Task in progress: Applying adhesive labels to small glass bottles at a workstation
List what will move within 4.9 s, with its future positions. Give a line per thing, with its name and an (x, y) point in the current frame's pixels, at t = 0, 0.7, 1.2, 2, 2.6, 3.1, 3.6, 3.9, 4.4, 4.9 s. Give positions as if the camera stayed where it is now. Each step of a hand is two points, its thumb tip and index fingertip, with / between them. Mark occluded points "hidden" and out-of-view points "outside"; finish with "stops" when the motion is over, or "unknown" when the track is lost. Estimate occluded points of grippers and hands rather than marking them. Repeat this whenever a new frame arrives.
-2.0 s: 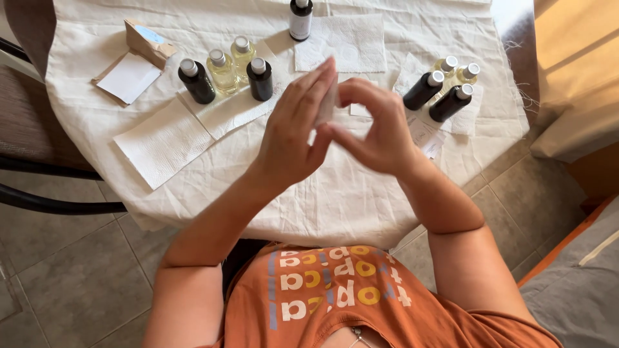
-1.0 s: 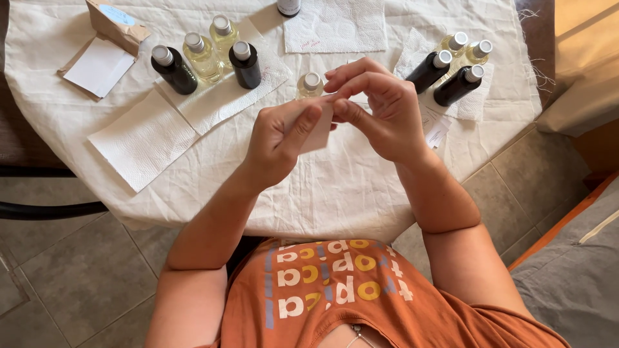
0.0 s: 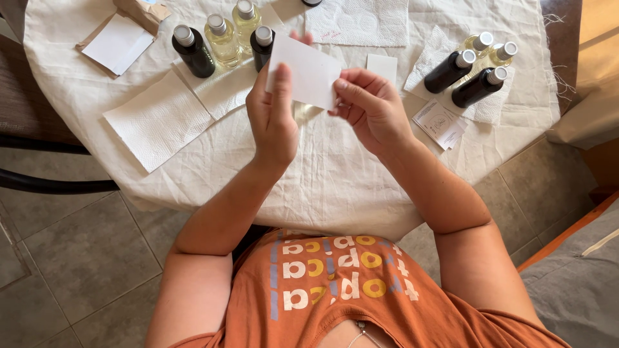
white printed adhesive label: (306, 73) (346, 91) (339, 86) (317, 76) (325, 84) (327, 89) (313, 71) (310, 59) (365, 50) (396, 46)
small white backing paper strip: hidden hidden hidden hidden (340, 64) (341, 70) (393, 37) (422, 53) stops
left hand: (286, 71)/(295, 40) (337, 91)/(345, 87) (333, 85)/(332, 100) (329, 78)/(327, 72) (336, 87)/(336, 75) (337, 89)/(336, 79) (317, 75)/(314, 63) (309, 62)/(305, 55) (345, 101)/(348, 63) (336, 106)/(321, 64)
right hand: (339, 86)/(338, 81) (340, 89)/(377, 33) (373, 71)/(391, 24) (331, 87)/(347, 62) (342, 88)/(350, 73) (354, 84)/(353, 76) (403, 32)/(404, 30) (378, 90)/(377, 82) (359, 67)/(358, 60) (388, 56)/(396, 49)

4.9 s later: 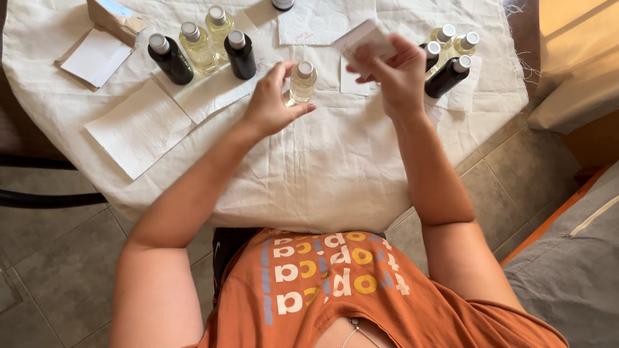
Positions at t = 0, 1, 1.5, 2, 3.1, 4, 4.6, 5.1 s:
white printed adhesive label: (364, 45) (323, 93) (319, 95) (317, 95) (315, 95) (316, 92) stops
left hand: (315, 107)/(297, 67) (305, 105)/(310, 73) (301, 104)/(312, 74) (298, 96)/(312, 71) (301, 92)/(310, 72) (312, 110)/(311, 71) (294, 107)/(308, 67) (284, 76)/(317, 66)
right hand: (357, 55)/(364, 48) (319, 97)/(317, 89) (315, 97)/(312, 88) (314, 97)/(312, 87) (313, 97)/(312, 88) (318, 89)/(324, 63) (301, 97)/(348, 30) (299, 103)/(354, 30)

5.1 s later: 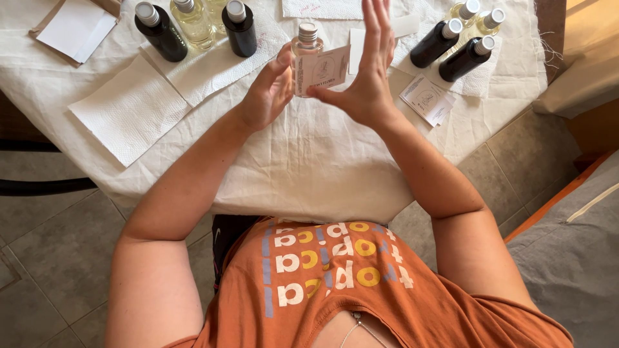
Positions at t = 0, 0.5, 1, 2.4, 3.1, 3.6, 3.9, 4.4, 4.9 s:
clear glass bottle with silver cap: (308, 61) (310, 62) (313, 62) (304, 58) (294, 48) (304, 50) (312, 58) stops
left hand: (291, 55)/(327, 44) (280, 52)/(326, 41) (289, 63)/(308, 35) (259, 41)/(324, 35) (296, 51)/(304, 32) (310, 67)/(307, 30) (318, 81)/(314, 37) stops
right hand: (304, 84)/(370, 2) (302, 73)/outside (302, 62)/outside (301, 88)/(375, 4) (330, 63)/(337, 63) (316, 83)/(335, 68) (315, 87)/(334, 73) stops

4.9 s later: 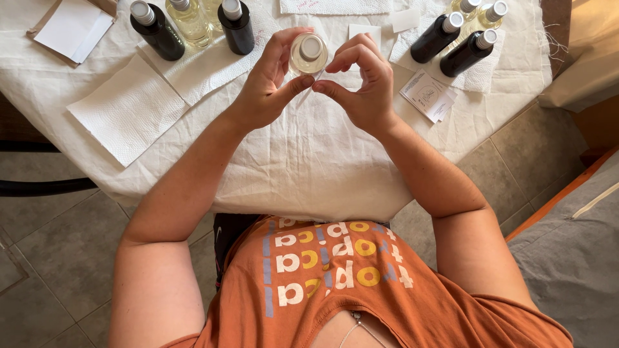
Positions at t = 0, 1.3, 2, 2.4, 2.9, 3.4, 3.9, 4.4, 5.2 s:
clear glass bottle with silver cap: (309, 54) (276, 26) (291, 36) (310, 47) (311, 57) (305, 61) (306, 70) (303, 71) (308, 78)
white printed adhesive label: (319, 74) (292, 41) (301, 37) (323, 56) (329, 50) (324, 42) (330, 47) (322, 44) (323, 49)
white backing paper square: hidden hidden hidden (333, 53) hidden hidden hidden (346, 34) (346, 34)
left hand: (314, 79)/(309, 34) (288, 53)/(275, 8) (288, 47)/(275, 15) (315, 69)/(294, 29) (322, 74)/(304, 39) (323, 80)/(303, 39) (322, 81)/(309, 45) (314, 75)/(305, 40) (315, 76)/(314, 45)
right hand: (311, 83)/(331, 72) (325, 98)/(341, 95) (330, 76)/(341, 29) (328, 68)/(327, 32) (320, 68)/(316, 36) (335, 53)/(317, 50) (324, 69)/(318, 50) (323, 61)/(312, 52) (323, 65)/(309, 51)

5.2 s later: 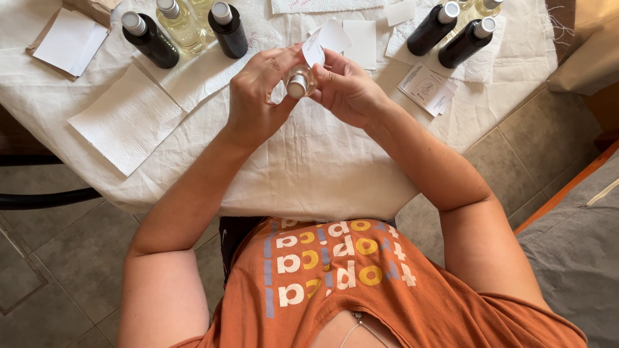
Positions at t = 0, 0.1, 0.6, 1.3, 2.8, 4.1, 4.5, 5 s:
clear glass bottle with silver cap: (300, 81) (301, 82) (301, 66) (300, 75) (288, 55) (273, 74) (278, 61) (297, 61)
white printed adhesive label: (312, 51) (314, 50) (317, 50) (315, 57) (292, 61) (275, 85) (282, 73) (279, 71)
left hand: (305, 80)/(303, 49) (305, 80)/(302, 48) (315, 80)/(294, 43) (316, 88)/(296, 51) (280, 55)/(296, 37) (265, 78)/(289, 55) (272, 61)/(290, 34) (278, 61)/(306, 42)
right hand: (314, 67)/(300, 53) (316, 63)/(302, 54) (323, 51)/(307, 53) (323, 50)/(303, 49) (294, 90)/(303, 76) (288, 114)/(309, 94) (291, 104)/(298, 74) (289, 93)/(320, 68)

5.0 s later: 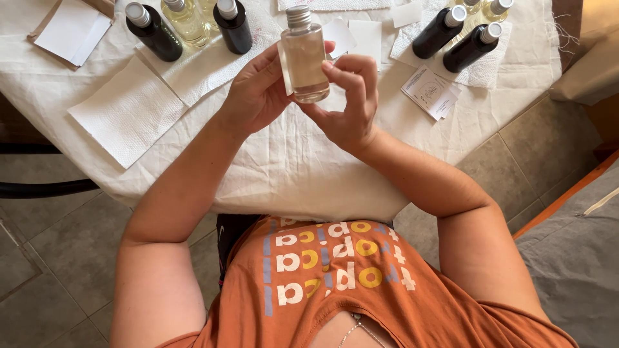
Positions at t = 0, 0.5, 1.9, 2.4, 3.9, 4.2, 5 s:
clear glass bottle with silver cap: (305, 58) (296, 49) (290, 47) (292, 51) (294, 68) (301, 75) (305, 51)
white printed adhesive label: (286, 68) (294, 58) (293, 56) (294, 57) (295, 77) (302, 84) (307, 59)
left hand: (286, 57)/(314, 40) (286, 57)/(289, 29) (287, 50)/(281, 20) (310, 74)/(291, 34) (279, 57)/(306, 36) (291, 59)/(310, 44) (288, 77)/(314, 37)
right hand: (295, 90)/(328, 66) (297, 96)/(311, 55) (298, 90)/(299, 55) (298, 98)/(306, 65) (315, 70)/(299, 50) (321, 56)/(293, 67) (334, 76)/(297, 67)

